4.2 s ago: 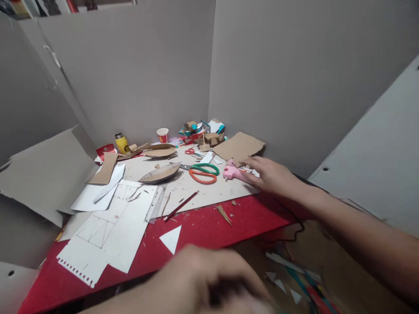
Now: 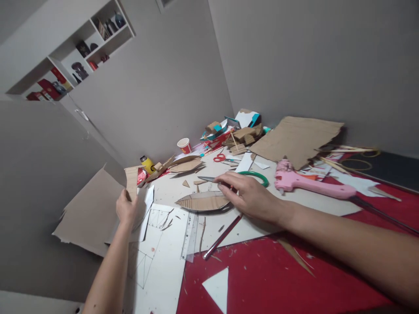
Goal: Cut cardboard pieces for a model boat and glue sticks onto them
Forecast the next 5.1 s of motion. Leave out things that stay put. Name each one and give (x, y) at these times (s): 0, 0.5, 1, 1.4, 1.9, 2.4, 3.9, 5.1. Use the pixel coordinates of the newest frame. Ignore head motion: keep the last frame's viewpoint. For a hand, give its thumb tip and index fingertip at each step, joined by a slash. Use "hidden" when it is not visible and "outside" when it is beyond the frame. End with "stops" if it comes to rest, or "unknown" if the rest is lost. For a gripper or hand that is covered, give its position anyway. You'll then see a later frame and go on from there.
long brown cardboard strip: (132, 183) (189, 201) (213, 217) (226, 235) (236, 245) (228, 245) (180, 238) (170, 247)
large scissors with orange and green handles: (247, 179) (247, 179) (247, 179) (247, 179) (247, 179) (247, 179) (247, 179) (248, 152)
left hand: (138, 196)/(129, 190) (171, 208)/(194, 210) (212, 219)/(215, 216) (226, 237)/(232, 232) (252, 285)/(253, 276) (239, 280)/(254, 278) (172, 207)/(171, 204) (161, 211)/(166, 197)
right hand: (221, 185)/(213, 184) (219, 179)/(208, 187) (220, 175)/(216, 191) (224, 192)/(206, 186) (227, 214)/(210, 202) (227, 231)/(210, 219) (267, 183)/(261, 176) (224, 179)/(235, 179)

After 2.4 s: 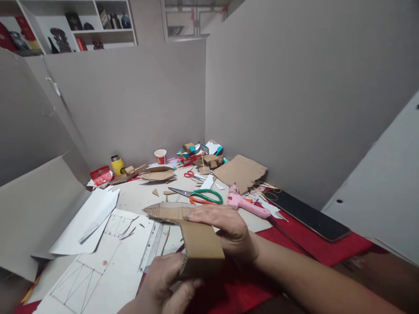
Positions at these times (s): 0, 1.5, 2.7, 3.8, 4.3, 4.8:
long brown cardboard strip: (200, 247) (148, 244) (136, 254) (143, 261) (140, 264) (134, 272)
large scissors with orange and green handles: (200, 195) (200, 195) (213, 174) (198, 234) (199, 238) (197, 242)
left hand: (200, 282)/(213, 278) (143, 212)/(142, 209) (134, 213)/(141, 200) (138, 218)/(134, 202) (137, 219)/(135, 202) (131, 216)/(138, 205)
right hand: (199, 235)/(188, 221) (225, 200)/(221, 194) (196, 191)/(204, 193) (170, 257)/(174, 265) (170, 259)/(166, 264) unknown

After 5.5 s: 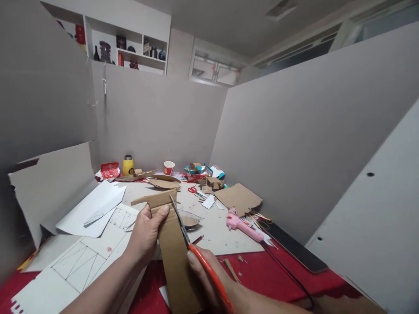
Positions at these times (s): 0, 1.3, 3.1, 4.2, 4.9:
long brown cardboard strip: (174, 253) (182, 259) (174, 236) (127, 192) (140, 194)
large scissors with orange and green handles: (194, 253) hidden (214, 208) (223, 241) (223, 250)
left hand: (169, 205)/(168, 198) (183, 215)/(184, 214) (167, 209)/(167, 212) (157, 195)/(153, 189) (167, 209)/(167, 212)

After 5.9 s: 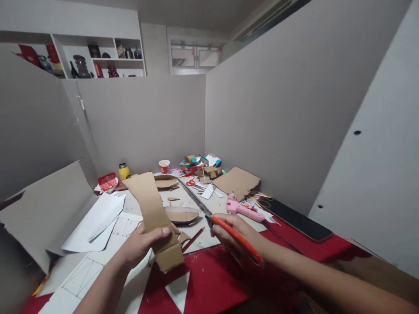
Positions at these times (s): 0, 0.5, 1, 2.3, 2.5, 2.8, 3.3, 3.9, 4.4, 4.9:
long brown cardboard strip: (155, 218) (155, 210) (151, 206) (160, 220) (169, 205) (173, 193) (175, 194) (175, 197) (177, 200) (175, 193)
large scissors with orange and green handles: (219, 223) (221, 221) (225, 212) (164, 253) stops
left hand: (169, 229)/(174, 230) (160, 209)/(169, 208) (163, 211)/(160, 213) (162, 215)/(167, 212) (164, 223)/(166, 223) (171, 206)/(174, 203) (175, 209)/(176, 209) (175, 211)/(174, 213) (174, 211)/(174, 210) (173, 189)/(175, 184)
right hand: (209, 227)/(219, 237) (218, 221)/(227, 239) (219, 214)/(231, 216) (170, 199)/(161, 197) (179, 188)/(172, 183) (183, 178)/(173, 176) (180, 186)/(173, 185) (180, 188)/(173, 187) (183, 188)/(176, 187) (182, 179)/(175, 177)

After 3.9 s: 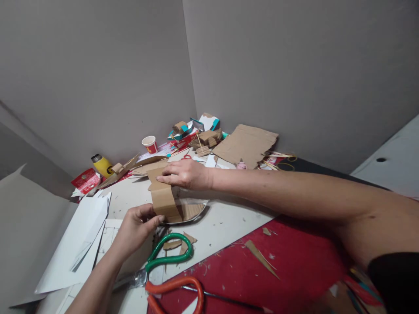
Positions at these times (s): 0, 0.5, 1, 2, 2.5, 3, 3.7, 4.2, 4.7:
long brown cardboard strip: (164, 195) (167, 199) (156, 205) (61, 284) (33, 301) (72, 298) outside outside outside
large scissors with orange and green handles: (160, 274) (160, 274) (160, 274) (157, 290) (185, 271) (194, 278) (191, 297) (198, 296) (199, 289)
left hand: (166, 217)/(167, 218) (165, 219)/(166, 214) (148, 203)/(155, 188) (39, 289)/(59, 265) (11, 303)/(27, 275) (51, 302)/(76, 261) outside/(99, 277) outside/(110, 285) outside/(131, 275)
right hand: (169, 180)/(158, 180) (172, 179)/(162, 179) (162, 180)/(149, 179) outside/(168, 279) (185, 309)/(186, 279) outside/(189, 289) outside outside outside

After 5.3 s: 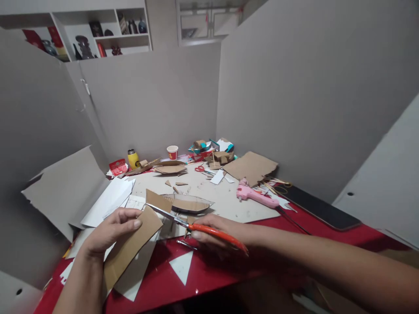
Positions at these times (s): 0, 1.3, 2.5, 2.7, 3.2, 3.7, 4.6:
long brown cardboard strip: (133, 247) (151, 180) (117, 194) (117, 195) (119, 194) (125, 195) (123, 221)
large scissors with orange and green handles: (195, 228) (188, 174) (183, 223) (181, 222) (185, 223) (186, 224) (196, 244)
left hand: (142, 225)/(152, 218) (126, 194)/(131, 196) (129, 199)/(133, 198) (130, 200)/(132, 199) (133, 202)/(135, 201) (135, 203)/(140, 201) (139, 231)/(141, 231)
right hand: (192, 237)/(205, 246) (169, 182)/(179, 177) (174, 235)/(179, 232) (175, 233)/(177, 234) (178, 232)/(189, 237) (180, 236)/(197, 239) (191, 260)/(199, 252)

